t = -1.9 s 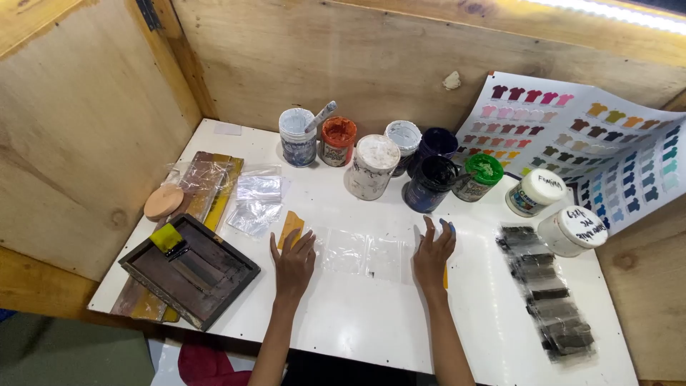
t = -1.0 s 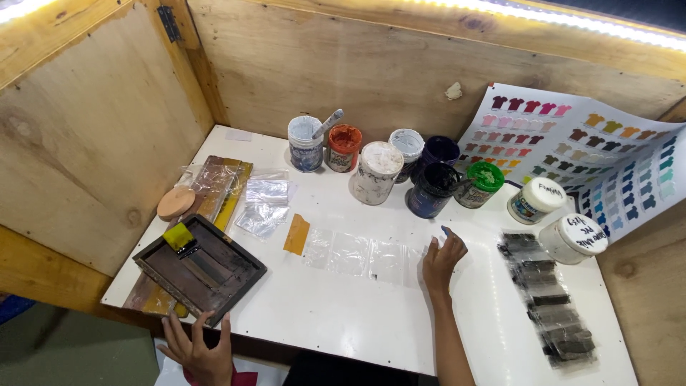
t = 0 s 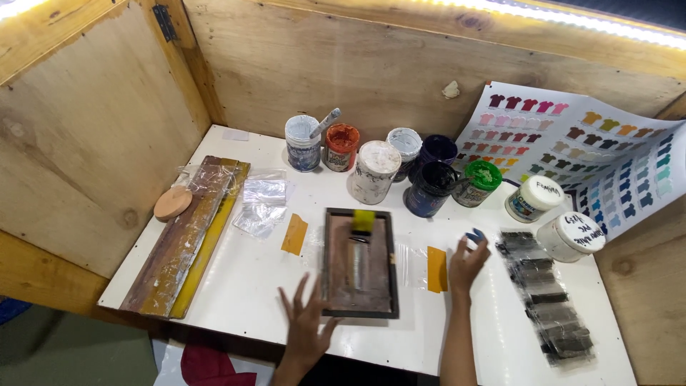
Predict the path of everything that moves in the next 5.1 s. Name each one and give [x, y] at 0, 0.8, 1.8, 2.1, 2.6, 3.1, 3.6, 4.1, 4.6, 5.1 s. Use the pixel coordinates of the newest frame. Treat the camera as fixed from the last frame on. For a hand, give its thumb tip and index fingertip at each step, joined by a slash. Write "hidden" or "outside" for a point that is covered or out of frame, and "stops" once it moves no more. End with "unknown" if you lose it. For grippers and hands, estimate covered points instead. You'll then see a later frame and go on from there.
dark wooden screen printing frame: [360, 264] [385, 263] stops
small yellow squeegee: [363, 222] [394, 226] [394, 230] stops
left hand: [344, 316]/[333, 307] [368, 304]/[349, 266] [366, 305]/[351, 266] [367, 305]/[351, 266] [368, 307]/[358, 293] [369, 307]/[356, 267] [369, 305]/[358, 269] [368, 304]/[359, 280] [369, 304]/[357, 270] [370, 303]/[359, 283]
right hand: [466, 238]/[473, 233] [495, 248]/[499, 248] [490, 247]/[496, 246] [489, 247]/[494, 246] [463, 209]/[475, 192] [458, 174]/[469, 167] [455, 164]/[463, 158] [451, 168]/[463, 160] stops

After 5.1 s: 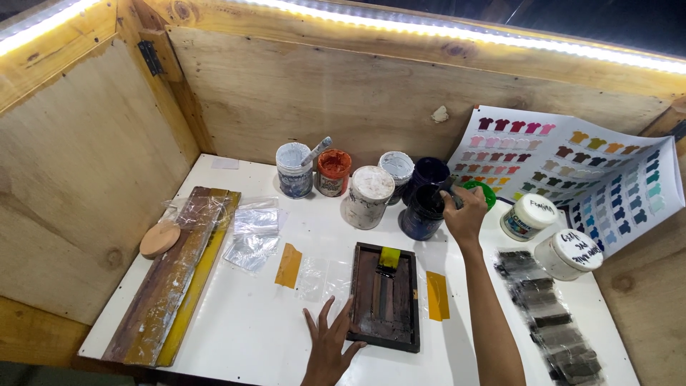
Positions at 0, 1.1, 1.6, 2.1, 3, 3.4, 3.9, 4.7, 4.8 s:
long black ink spatula: [448, 198] [442, 187] [455, 195] [478, 196] [498, 207] [498, 207] [500, 210] stops
left hand: [369, 338]/[357, 317] [369, 339]/[354, 302] [369, 340]/[357, 305] [368, 341]/[354, 301] [367, 341]/[357, 307] [367, 341]/[353, 301] stops
right hand: [442, 192]/[451, 185] [438, 187]/[446, 182] [454, 198]/[462, 192] [495, 193]/[500, 192] [530, 210]/[525, 214] [527, 211]/[526, 212] [529, 216]/[530, 213] [525, 219]/[532, 217] [526, 220]/[535, 217]

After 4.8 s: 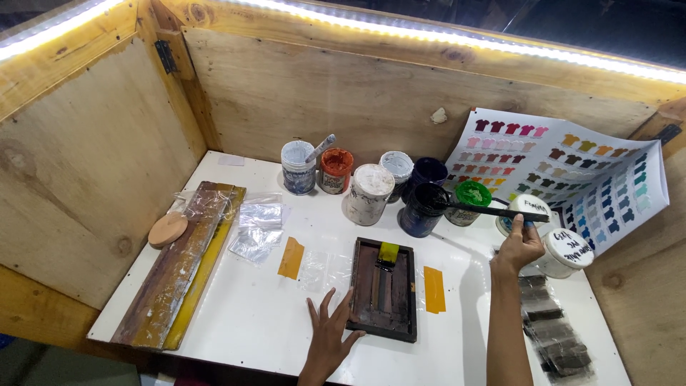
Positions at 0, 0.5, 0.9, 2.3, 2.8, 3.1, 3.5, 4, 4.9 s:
long black ink spatula: [493, 210] [495, 212] [496, 210] [414, 252] [409, 252] [406, 252] [407, 251] [405, 251] [423, 264]
left hand: [366, 329]/[353, 290] [366, 328]/[353, 291] [366, 329]/[353, 290] [367, 329]/[357, 308] [367, 329]/[355, 318] stops
right hand: [518, 215]/[527, 212] [520, 217]/[525, 214] [522, 219]/[527, 218] [427, 249]/[434, 248] [420, 248]/[426, 244] [418, 249]/[425, 245] [418, 247]/[425, 243] [415, 245]/[423, 244] [449, 262]/[448, 265]

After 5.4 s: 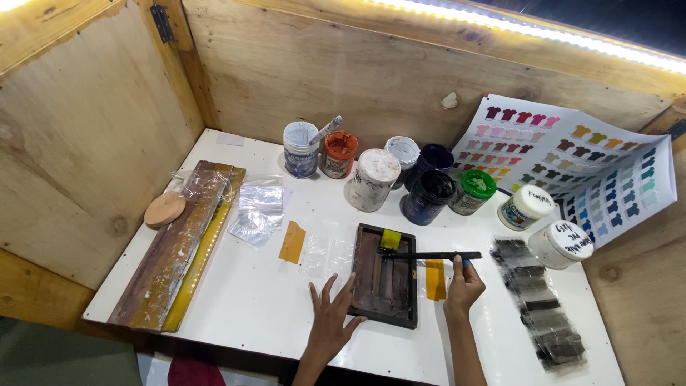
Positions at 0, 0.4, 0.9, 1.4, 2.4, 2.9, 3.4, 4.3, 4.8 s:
long black ink spatula: [431, 255] [435, 253] [433, 252] [430, 247] [407, 240] [407, 239] [404, 238] [408, 240] [414, 233]
left hand: [367, 316]/[358, 294] [367, 316]/[357, 308] [368, 315]/[357, 307] [368, 315]/[356, 302] [368, 316]/[355, 307] stops
right hand: [457, 258]/[456, 258] [463, 254]/[461, 257] [458, 253]/[462, 252] [456, 248]/[459, 248] [417, 233]/[423, 233] [418, 232]/[424, 231] [413, 231]/[417, 233] [419, 233]/[424, 233] [430, 226]/[434, 223]

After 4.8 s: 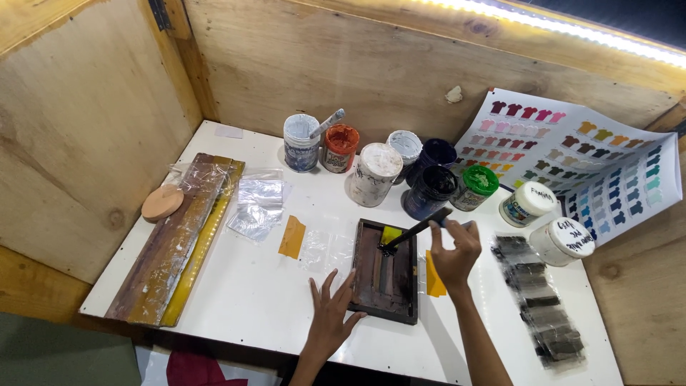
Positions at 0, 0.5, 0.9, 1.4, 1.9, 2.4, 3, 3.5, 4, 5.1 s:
long black ink spatula: [416, 229] [507, 181] [466, 185] [457, 190] stops
left hand: [368, 311]/[355, 303] [369, 312]/[356, 302] [370, 311]/[358, 298] [369, 310]/[358, 301] [370, 310]/[357, 300] [369, 310]/[358, 297] [369, 310]/[358, 303] [369, 310]/[358, 304] [376, 316]/[360, 299] [408, 314]/[358, 260]
right hand: [432, 222]/[437, 219] [537, 181]/[540, 178] [475, 185]/[485, 182] [440, 221]/[445, 214] [392, 240]/[397, 225] [394, 240]/[400, 226] [397, 234]/[398, 225] [395, 237]/[395, 227] [396, 239]/[392, 235] [401, 254]/[386, 242]

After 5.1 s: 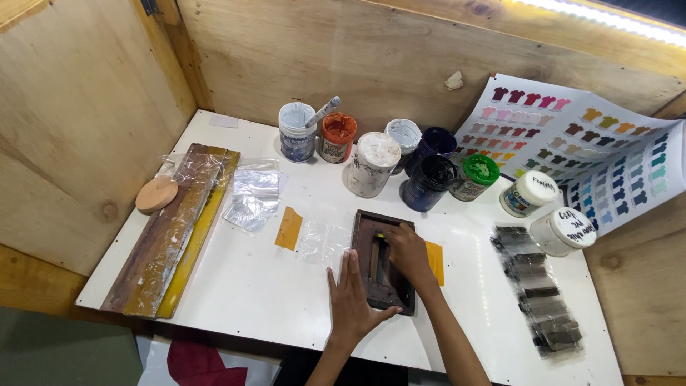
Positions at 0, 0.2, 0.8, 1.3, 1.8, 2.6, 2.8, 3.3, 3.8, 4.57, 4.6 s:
small yellow squeegee: [382, 237] [380, 240] [378, 256] [377, 268] [376, 279] [386, 259] [393, 238] [389, 225] [385, 228] [380, 253] [380, 254]
left hand: [404, 307]/[354, 253] [403, 308]/[353, 253] [402, 307]/[354, 254] [397, 306]/[354, 255] [394, 306]/[356, 255] [403, 309]/[355, 255] [403, 308]/[356, 254] [404, 308]/[356, 254] [403, 307]/[356, 254] [367, 280]/[357, 248] [361, 274]/[356, 248]
right hand: [399, 246]/[384, 234] [397, 249]/[381, 235] [391, 264]/[382, 252] [390, 280]/[381, 264] [387, 290]/[379, 276] [395, 262]/[390, 255] [401, 238]/[398, 231] [397, 228]/[394, 225] [398, 234]/[390, 229] [394, 260]/[383, 250] [393, 260]/[383, 251]

